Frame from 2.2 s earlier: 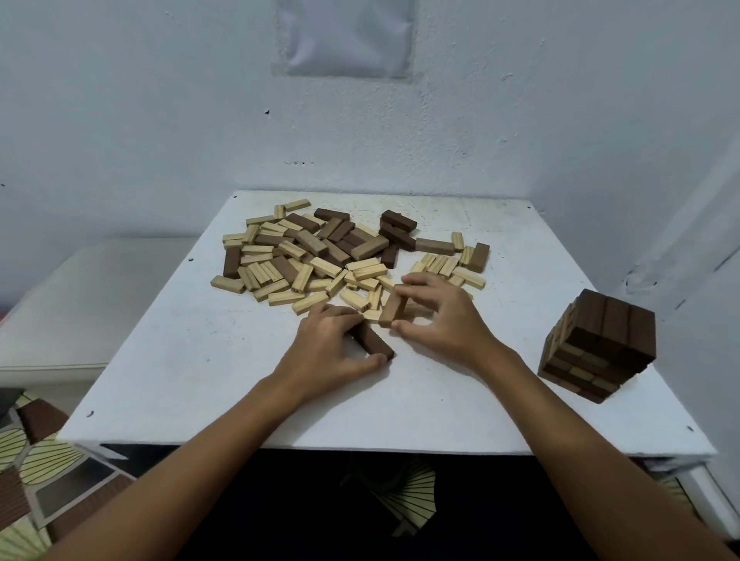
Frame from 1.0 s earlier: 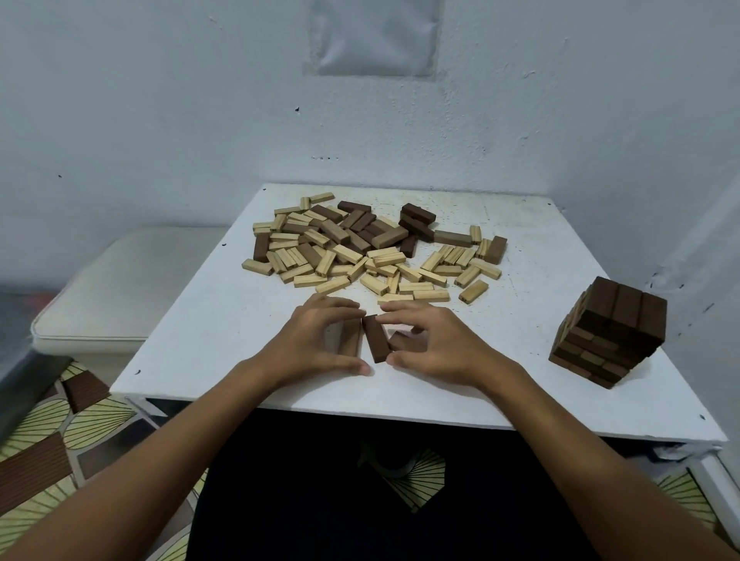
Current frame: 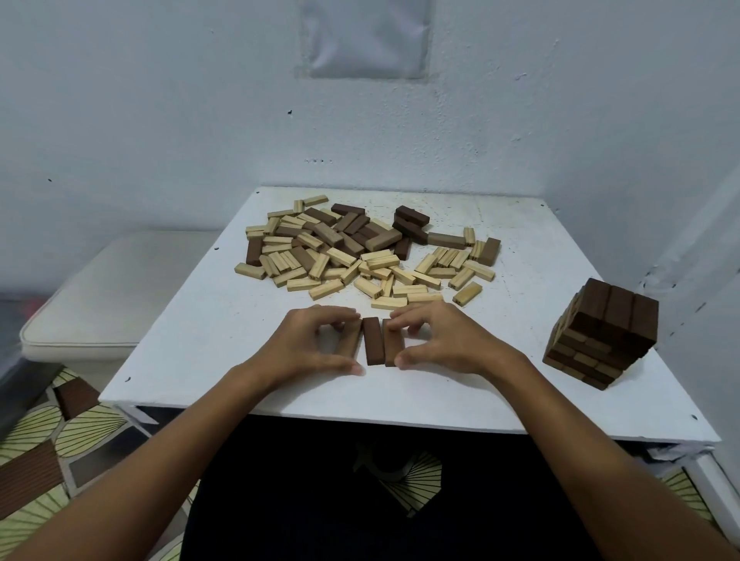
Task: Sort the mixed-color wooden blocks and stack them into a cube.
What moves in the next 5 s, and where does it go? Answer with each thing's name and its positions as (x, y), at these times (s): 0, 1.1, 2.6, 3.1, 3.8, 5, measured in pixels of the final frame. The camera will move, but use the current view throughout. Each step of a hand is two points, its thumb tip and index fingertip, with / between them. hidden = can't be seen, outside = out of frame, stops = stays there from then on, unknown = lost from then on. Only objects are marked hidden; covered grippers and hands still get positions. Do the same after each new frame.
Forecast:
medium brown wooden block: (349, 339) (362, 325) (361, 327) (367, 320) (562, 242) (630, 286)
dark brown wooden block: (373, 340) (358, 341) (359, 341) (365, 334) (569, 255) (632, 298)
medium brown wooden block: (393, 342) (361, 358) (360, 357) (364, 348) (552, 272) (619, 313)
left hand: (363, 369)/(360, 312) (366, 334)/(363, 277) (353, 367)/(351, 318) (353, 360)/(357, 310) (544, 283)/(549, 217) (615, 318)/(612, 267)
right hand: (394, 360)/(382, 321) (382, 326)/(376, 309) (374, 369)/(371, 315) (377, 359)/(376, 315) (571, 290)/(572, 246) (638, 329)/(643, 288)

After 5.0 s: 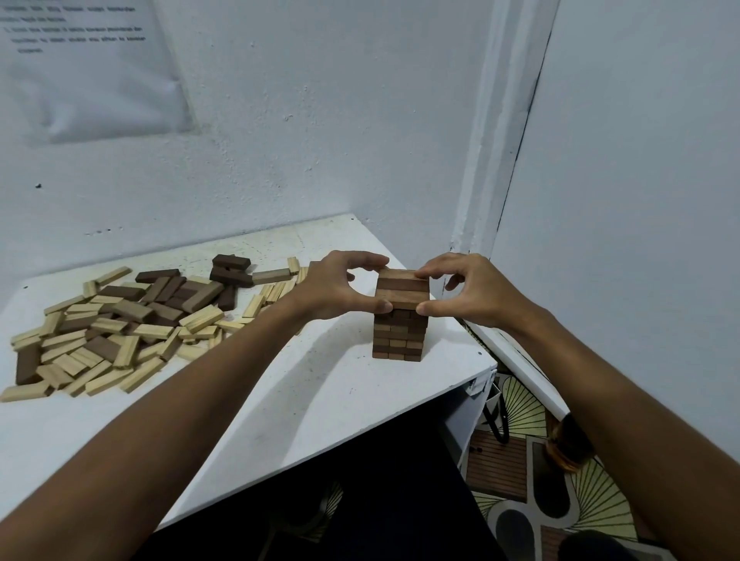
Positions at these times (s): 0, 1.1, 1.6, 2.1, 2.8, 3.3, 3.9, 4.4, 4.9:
tan wooden block: (202, 296) (202, 296) (202, 296) (202, 296) (202, 296) (205, 293) (141, 357) (93, 432) (105, 441)
tan wooden block: (309, 274) (309, 274) (309, 274) (274, 289) (219, 312) (218, 311) (200, 345) (139, 438) (136, 428)
left hand: (394, 305)/(390, 263) (305, 303)/(302, 279) (134, 374)/(124, 360) (141, 350)/(130, 321) (172, 319)/(160, 300) (201, 292)/(202, 296) (144, 362)/(139, 345) (99, 438)/(105, 439) (148, 450)/(130, 403)
right hand: (417, 306)/(413, 273) (331, 298)/(329, 260) (268, 301)/(273, 284) (271, 275)/(295, 264) (217, 293)/(201, 272) (209, 312)/(216, 295) (194, 357)/(185, 336) (107, 435)/(109, 433) (136, 313)/(141, 308)

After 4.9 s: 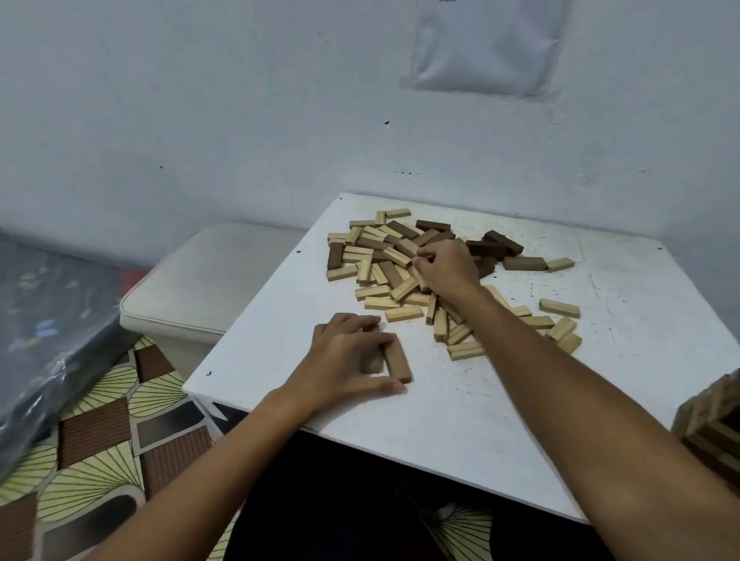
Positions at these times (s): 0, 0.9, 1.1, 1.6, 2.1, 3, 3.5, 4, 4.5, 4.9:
tan wooden block: (371, 353) (372, 363) (373, 372) (377, 378) (385, 381) (424, 348) (657, 301) outside outside outside
tan wooden block: (397, 359) (394, 361) (397, 374) (400, 380) (406, 386) (448, 355) (700, 315) outside outside outside
tan wooden block: (420, 275) (414, 350) (414, 371) (419, 377) (426, 385) (470, 357) (733, 323) outside outside outside
left hand: (405, 386)/(396, 333) (401, 387)/(392, 342) (404, 401)/(397, 355) (390, 413)/(397, 346) (399, 412)/(408, 350) (441, 389)/(445, 300) (697, 359)/(705, 248) outside outside outside
right hand: (414, 256)/(416, 252) (421, 360)/(420, 354) (416, 386)/(413, 386) (417, 408)/(404, 347) (416, 414)/(406, 353) (446, 389)/(451, 302) (688, 357)/(718, 256) outside outside outside

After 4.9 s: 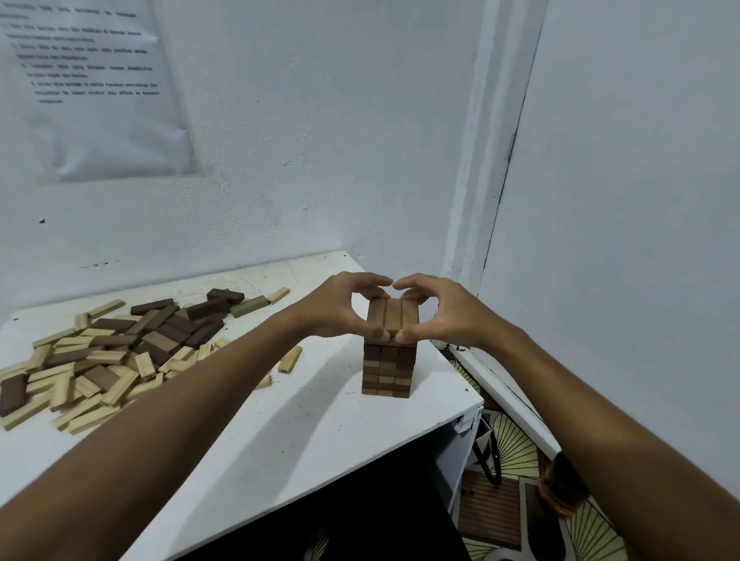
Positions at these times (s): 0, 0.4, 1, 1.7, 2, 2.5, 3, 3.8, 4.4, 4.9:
dark brown wooden block: (207, 308) (207, 308) (207, 308) (207, 308) (207, 308) (204, 308) (197, 317) (141, 432) (151, 482) (192, 466)
tan wooden block: (250, 305) (250, 305) (250, 305) (250, 305) (250, 305) hidden hidden hidden (229, 445) (237, 462)
dark brown wooden block: (225, 296) (225, 296) (225, 296) (225, 296) (225, 296) (220, 295) (230, 308) (191, 401) (225, 423) (232, 440)
left hand: (385, 335)/(387, 281) (385, 335)/(388, 286) (338, 338)/(338, 283) (97, 432)/(91, 396) (103, 399)/(106, 373) (194, 318)/(192, 296) (182, 318)/(182, 310) (114, 451)/(117, 442) (145, 487)/(135, 500) (204, 470)/(183, 462)
right hand: (397, 337)/(392, 287) (397, 337)/(392, 287) (351, 283)/(351, 259) (210, 385)/(222, 349) (193, 355)/(204, 335) (224, 293)/(224, 279) (232, 316)/(231, 297) (195, 420)/(188, 386) (231, 438)/(224, 410) (241, 441)/(231, 434)

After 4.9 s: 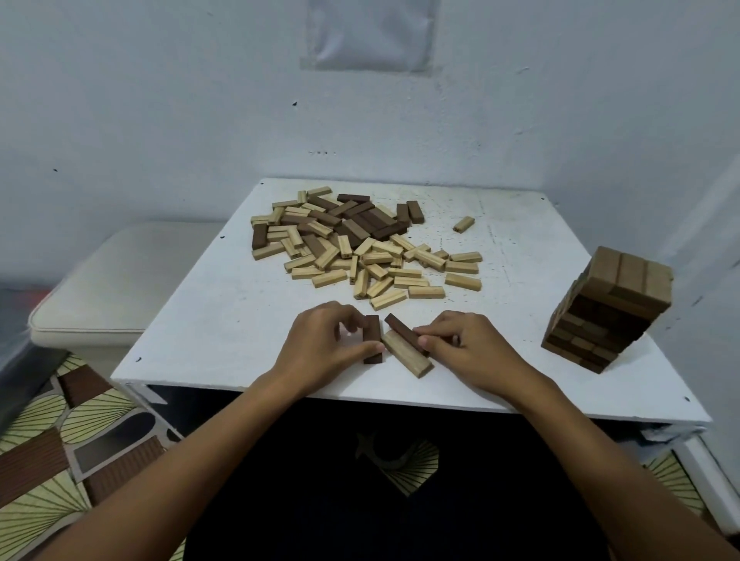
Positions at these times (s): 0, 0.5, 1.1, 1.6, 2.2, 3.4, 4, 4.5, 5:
dark brown wooden block: (372, 339) (362, 343) (355, 333) (354, 335) (358, 323) (358, 323) (359, 323) (363, 322) (450, 220)
tan wooden block: (406, 353) (393, 350) (372, 327) (372, 337) (355, 336) (357, 336) (359, 335) (362, 336) (446, 234)
dark brown wooden block: (406, 333) (399, 331) (392, 345) (389, 343) (358, 352) (359, 354) (360, 353) (362, 353) (441, 250)
left hand: (386, 346)/(370, 332) (407, 374)/(382, 319) (374, 357)/(367, 304) (371, 356)/(376, 315) (353, 362)/(380, 284) (307, 279)/(325, 270) (346, 361)/(341, 305) (349, 363)/(343, 301) (427, 266)/(429, 202)
right hand: (417, 337)/(408, 327) (403, 345)/(386, 317) (393, 359)/(382, 314) (385, 361)/(379, 316) (370, 357)/(364, 339) (396, 281)/(391, 266) (371, 370)/(367, 303) (372, 363)/(369, 302) (460, 267)/(464, 207)

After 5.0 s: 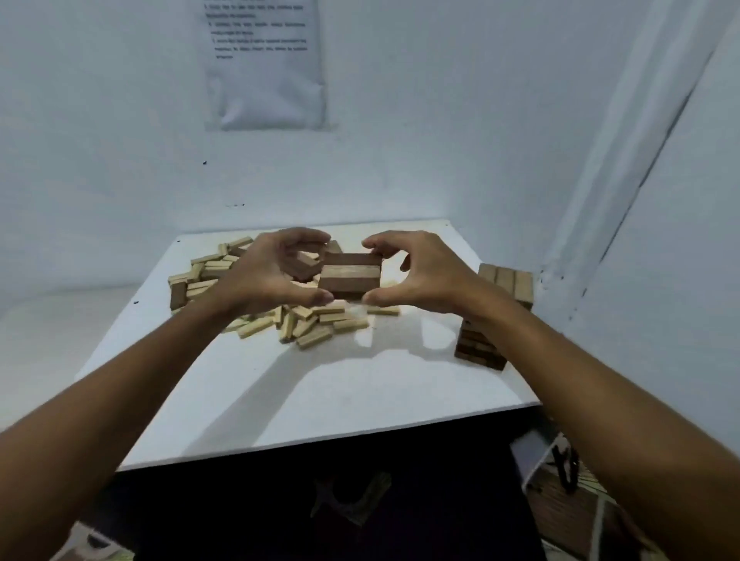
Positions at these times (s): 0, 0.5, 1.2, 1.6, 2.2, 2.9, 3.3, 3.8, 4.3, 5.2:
dark brown wooden block: (351, 259) (499, 244) (509, 263) (509, 264) (500, 263) stops
tan wooden block: (350, 272) (496, 255) (505, 273) stops
dark brown wooden block: (349, 286) (493, 266) (504, 285) stops
dark brown wooden block: hidden hidden hidden hidden hidden (310, 270) (310, 270) (309, 267) (316, 275) (282, 285)
pair of brown wooden blocks: (329, 252) (329, 252) (329, 252) (329, 252) (329, 252) (329, 252) (329, 252) (335, 254) (341, 256) (320, 284)
left hand: (332, 304)/(331, 245) (485, 272)/(479, 222) (495, 290)/(492, 243) (491, 290)/(493, 244) (472, 274)/(468, 245) (230, 324)/(220, 311) (234, 298)/(224, 279) (311, 274)/(311, 256) (313, 274)/(311, 275) (283, 289)/(276, 294)
right hand: (365, 300)/(362, 246) (509, 278)/(510, 232) (520, 295)/(522, 250) (520, 300)/(519, 253) (506, 254)/(514, 213) (331, 303)/(329, 290) (310, 270)/(325, 252) (321, 250)/(323, 241) (335, 258)/(334, 267) (314, 291)/(317, 270)

